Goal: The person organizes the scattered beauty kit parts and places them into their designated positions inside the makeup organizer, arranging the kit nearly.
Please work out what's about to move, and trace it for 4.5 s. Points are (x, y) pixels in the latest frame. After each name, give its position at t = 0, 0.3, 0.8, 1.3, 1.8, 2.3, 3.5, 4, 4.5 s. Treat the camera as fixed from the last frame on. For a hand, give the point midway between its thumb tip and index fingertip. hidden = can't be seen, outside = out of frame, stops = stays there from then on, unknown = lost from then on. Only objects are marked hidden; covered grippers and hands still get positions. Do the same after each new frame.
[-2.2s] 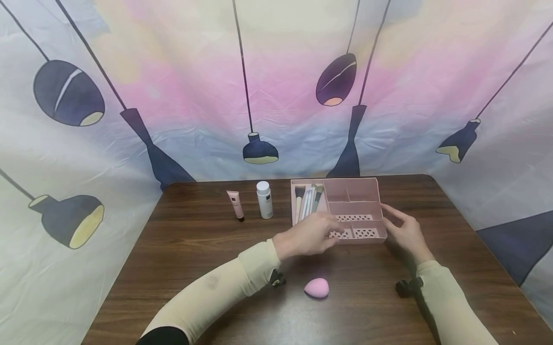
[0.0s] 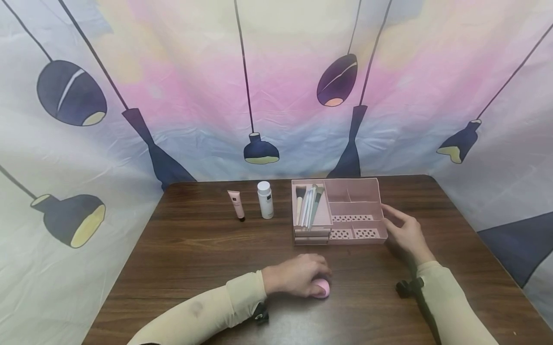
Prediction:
pink makeup sponge: (321, 287) (321, 289) (321, 295) (322, 289) (326, 278) (335, 270) (353, 251) (358, 243) (356, 231)
left hand: (321, 288) (321, 293) (322, 300) (322, 293) (327, 281) (336, 272) (355, 253) (357, 244) (351, 230)

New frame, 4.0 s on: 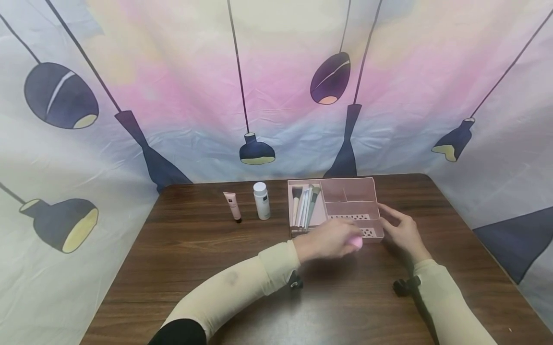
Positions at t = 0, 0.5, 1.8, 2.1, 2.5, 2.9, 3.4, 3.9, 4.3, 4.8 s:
pink makeup sponge: (355, 242) (353, 231) (341, 231) stops
left hand: (354, 244) (348, 230) (328, 215) (303, 202) (275, 192) (243, 184) (223, 189) (221, 195) (221, 200) (226, 201)

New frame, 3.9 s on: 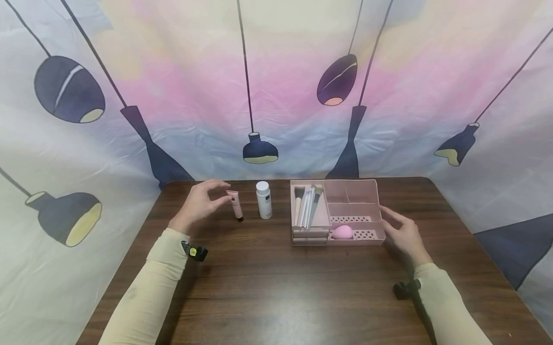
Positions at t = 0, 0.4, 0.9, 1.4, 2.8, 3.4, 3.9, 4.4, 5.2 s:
pink cosmetic tube with black cap: (236, 205) (235, 205) (236, 204) (233, 199) (267, 160) (301, 161) (318, 164) (330, 171) (334, 185)
left hand: (223, 192) (224, 198) (228, 199) (225, 192) (258, 156) (293, 156) (312, 159) (325, 166) (330, 180)

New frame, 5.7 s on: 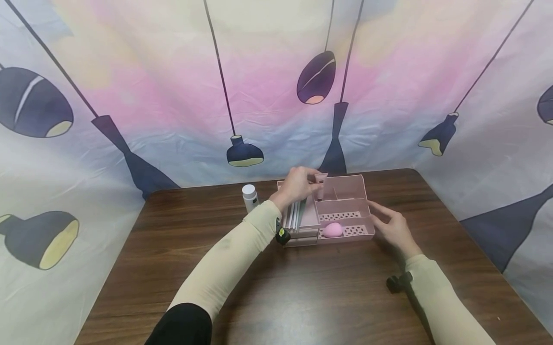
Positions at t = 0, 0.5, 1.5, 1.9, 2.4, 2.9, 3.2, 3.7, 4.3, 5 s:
left hand: (317, 182) (316, 182) (295, 172) (279, 170) (260, 171) (248, 178) (243, 181) (244, 188) (245, 190) (244, 194)

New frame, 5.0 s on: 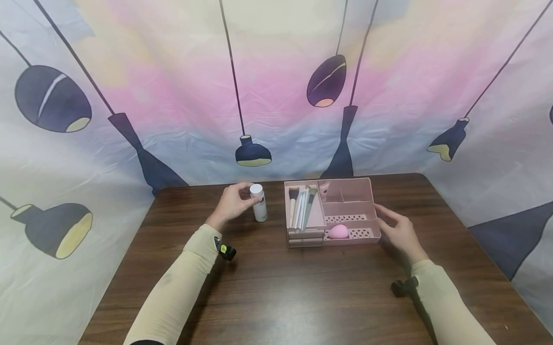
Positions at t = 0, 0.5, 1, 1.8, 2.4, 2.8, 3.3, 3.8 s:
white cosmetic bottle: (258, 203) (258, 202) (261, 192) (273, 168) (304, 160) (324, 162) (345, 171) (354, 182)
left hand: (252, 193) (252, 192) (255, 181) (266, 159) (297, 153) (317, 154) (339, 164) (348, 176)

